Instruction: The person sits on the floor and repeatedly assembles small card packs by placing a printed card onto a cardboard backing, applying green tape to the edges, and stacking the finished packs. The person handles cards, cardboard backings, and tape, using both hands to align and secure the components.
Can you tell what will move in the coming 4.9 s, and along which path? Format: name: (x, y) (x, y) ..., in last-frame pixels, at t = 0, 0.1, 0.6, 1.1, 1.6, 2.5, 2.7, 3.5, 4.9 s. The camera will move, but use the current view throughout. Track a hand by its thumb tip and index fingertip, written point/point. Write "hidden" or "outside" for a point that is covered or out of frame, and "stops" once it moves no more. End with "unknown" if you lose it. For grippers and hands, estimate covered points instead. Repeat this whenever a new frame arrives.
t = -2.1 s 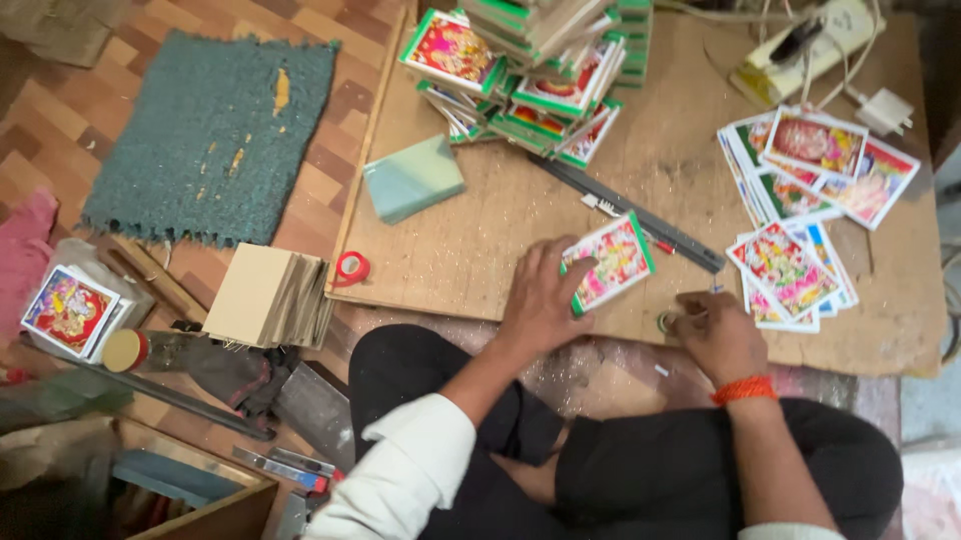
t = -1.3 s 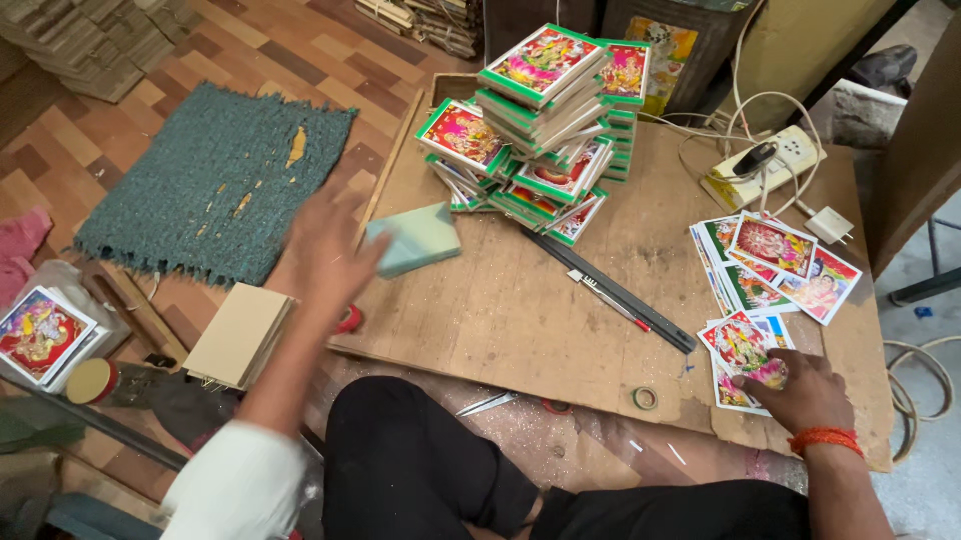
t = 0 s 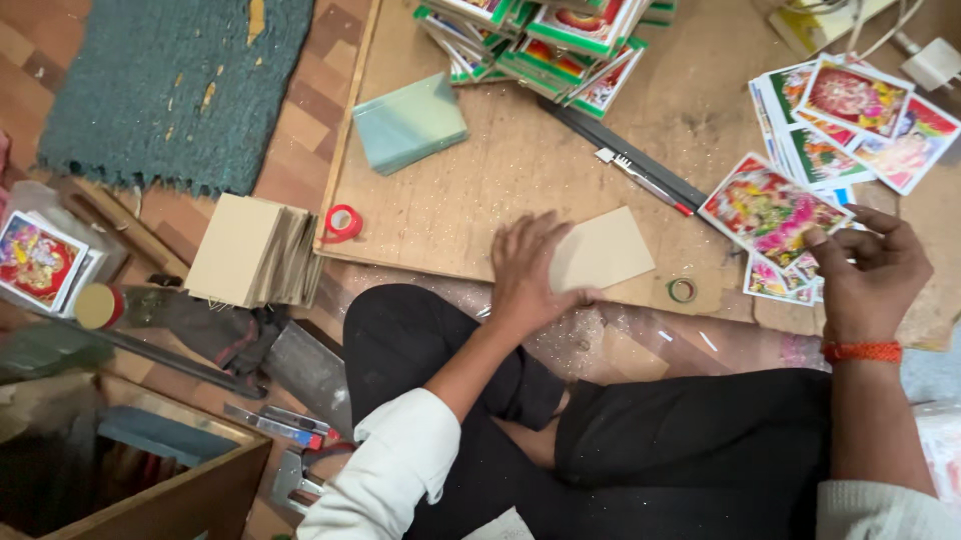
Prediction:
printed deity card: (773, 213) (701, 232) (599, 257) (597, 260) (598, 258) stops
green tape roll: (682, 289) (682, 289) (682, 289) (682, 289) (682, 289) (682, 289) (682, 289) (682, 289) (593, 325)
left hand: (581, 289)/(559, 226) (530, 261)/(523, 224) (552, 272)/(538, 245) (548, 270)/(533, 249) (550, 272)/(535, 248) (548, 269)/(534, 246) (549, 269)/(535, 248) (549, 266)/(534, 241) (587, 342)/(585, 328)
right hand: (809, 238)/(837, 223) (750, 242)/(770, 218) (638, 241)/(647, 223) (650, 251)/(656, 241) (652, 250)/(660, 244) (655, 255)/(663, 245) (655, 256)/(663, 246) (676, 245)/(681, 234) (600, 331)/(606, 319)

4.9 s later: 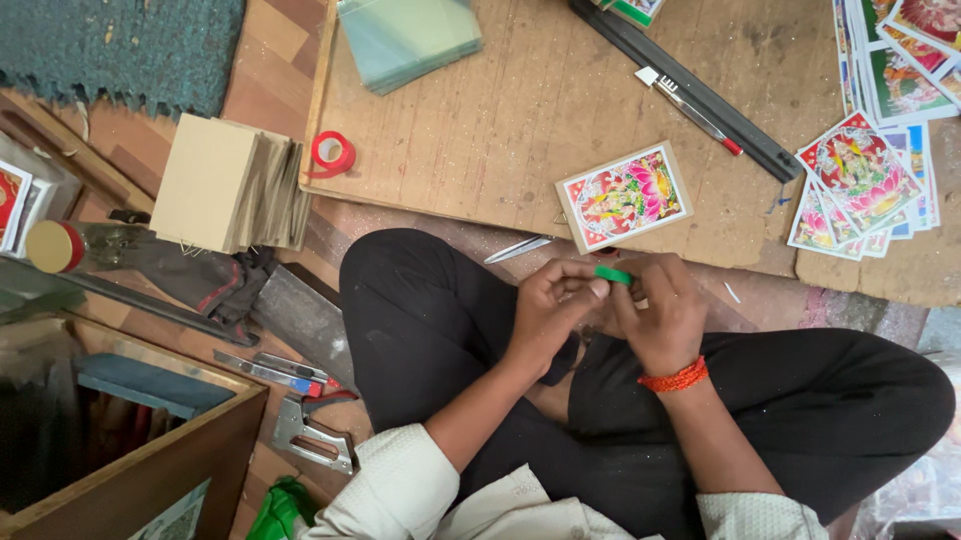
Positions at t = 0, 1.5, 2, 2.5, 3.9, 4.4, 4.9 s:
printed deity card: (625, 197) (617, 198) (624, 199) (621, 195) (617, 195) (634, 207) (636, 213)
cardboard backing: (623, 197) (619, 198) (626, 199) (621, 195) (617, 195) (634, 207) (634, 212)
green tape roll: (613, 276) (588, 280) (595, 285) (598, 280) (605, 268) (546, 284) (686, 269)
left hand: (599, 290)/(597, 276) (555, 191)/(547, 188) (583, 240)/(566, 156) (528, 163)/(527, 125) (561, 260)/(555, 254) (624, 185)/(662, 160) (578, 195)/(579, 164)
right hand: (616, 281)/(625, 268) (579, 283)/(584, 262) (586, 289)/(585, 266) (587, 284)/(589, 259) (610, 266)/(610, 221) (557, 276)/(541, 268) (706, 266)/(692, 260)

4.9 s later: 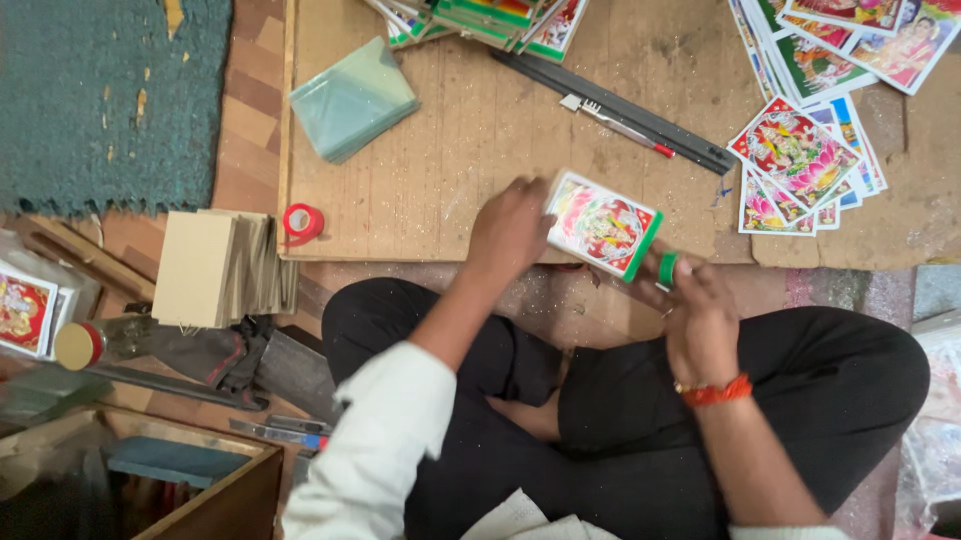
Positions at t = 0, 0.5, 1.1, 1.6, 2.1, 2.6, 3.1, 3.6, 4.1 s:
printed deity card: (602, 225) (600, 217) (604, 217) (606, 221) (607, 218) (603, 222) (610, 215) (619, 206) (618, 209)
cardboard backing: (601, 225) (600, 217) (603, 219) (606, 221) (607, 218) (603, 222) (610, 215) (619, 206) (618, 209)
green tape roll: (667, 270) (604, 250) (588, 273) (607, 306) (604, 303) hidden hidden hidden hidden
left hand: (548, 218)/(543, 189) (553, 267)/(537, 234) (576, 293)/(577, 279) (540, 230)/(533, 230) (545, 230)/(536, 231) (545, 257)/(528, 214) (568, 269)/(544, 225) (569, 258)/(549, 217) (548, 218)/(539, 215)
right hand: (684, 264)/(670, 261) (604, 258)/(602, 231) (601, 285)/(603, 269) (597, 310)/(603, 302) (598, 309)/(597, 291) (621, 277)/(639, 231) (577, 293)/(591, 205) (570, 305)/(567, 218) (580, 309)/(575, 202)

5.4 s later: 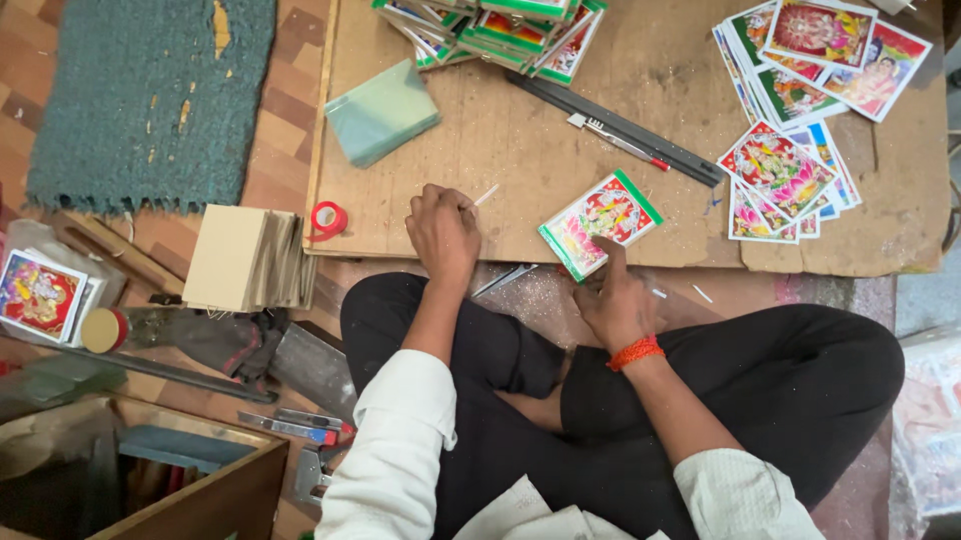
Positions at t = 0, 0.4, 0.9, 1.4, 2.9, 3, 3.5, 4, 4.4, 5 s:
printed deity card: (601, 225) (599, 224) (593, 225) (596, 226) outside outside hidden hidden hidden hidden
green tape roll: hidden (595, 290) (603, 283) (680, 240) (667, 237) stops
printed deity card: (776, 168) (776, 168) (776, 168) (776, 168) (765, 160) (772, 163) (776, 155) (571, 228) stops
cardboard backing: (225, 258) (225, 258) (225, 258) (225, 258) (269, 197) (359, 183) (574, 221) stops
left hand: (466, 214)/(465, 206) (556, 296)/(567, 280) (553, 303)/(560, 290) (580, 281)/(567, 213) (315, 214)/(251, 180) (391, 228)/(343, 187) (573, 276)/(554, 217) (535, 244)/(518, 221) stops
right hand: (574, 290)/(598, 241) (581, 298)/(594, 239) (601, 281)/(589, 244) (677, 245)/(675, 234) (776, 171)/(807, 142) (810, 163)/(832, 133) (823, 166)/(848, 151) (604, 204)/(609, 169) (624, 216)/(630, 184) (628, 217)/(631, 193)

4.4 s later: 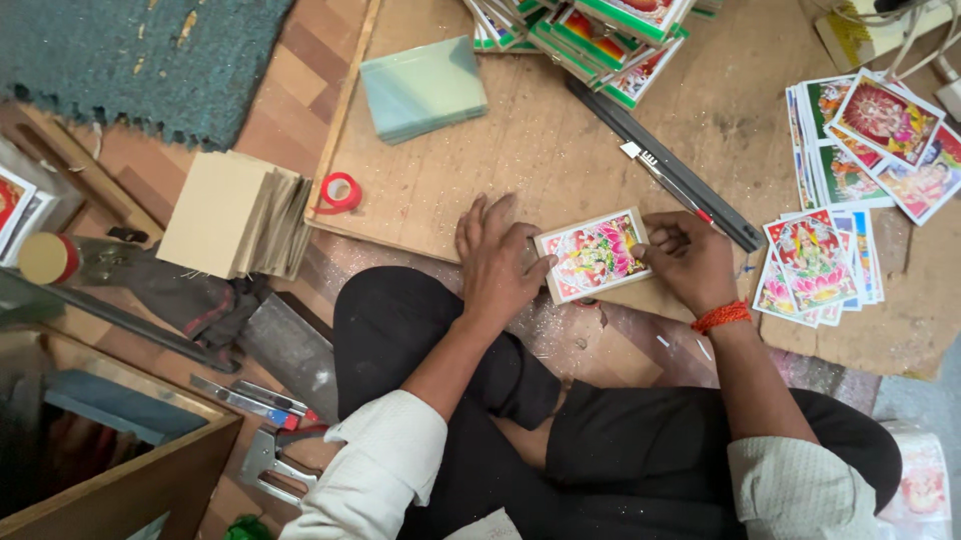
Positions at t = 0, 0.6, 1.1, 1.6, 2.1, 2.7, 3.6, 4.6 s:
green tape roll: (692, 293) (692, 293) (692, 293) (692, 293) (643, 303) (591, 320) (572, 337) (572, 337)
left hand: (551, 262)/(536, 237) (547, 260)/(532, 238) (545, 261)/(530, 239) (536, 249)/(517, 217) (592, 332)/(590, 305) (587, 327)/(583, 314) (537, 242)/(530, 240) (551, 262)/(539, 197)
right hand: (637, 250)/(650, 220) (640, 252)/(648, 228) (640, 251)/(647, 228) (713, 257)/(717, 241) (654, 309)/(659, 287) (596, 329)/(605, 316) (560, 341)/(563, 314) (566, 340)/(564, 310)

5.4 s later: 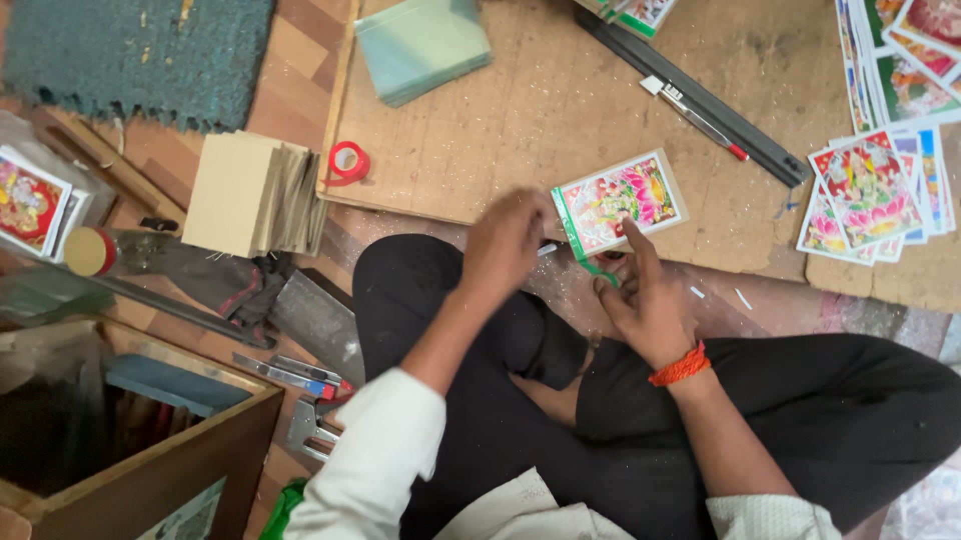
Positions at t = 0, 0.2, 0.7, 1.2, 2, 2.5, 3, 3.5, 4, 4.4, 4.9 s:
green tape roll: (608, 280) (609, 284) (608, 286) (618, 280) (703, 253) (679, 251) (659, 259) (638, 292) (629, 296) stops
printed deity card: (617, 204) (618, 204) (618, 204) (616, 204) (629, 201) (643, 200) stops
cardboard backing: (619, 204) (619, 204) (619, 204) (617, 204) (628, 200) (642, 200) stops
left hand: (541, 223)/(541, 217) (556, 267)/(563, 258) (557, 266)/(561, 259) (535, 254)/(541, 245) (581, 189)/(574, 151) (648, 273)/(647, 245) (643, 277)/(641, 260) (575, 201)/(566, 199) (579, 206)/(569, 201) (589, 218)/(572, 162) (590, 217)/(572, 166)
right hand: (599, 283)/(629, 220) (606, 283)/(621, 222) (606, 283)/(616, 223) (625, 278)/(623, 232) (717, 252)/(699, 244) (693, 253)/(680, 240) (661, 266)/(677, 251) (629, 295)/(630, 282) (625, 302)/(618, 272) stops

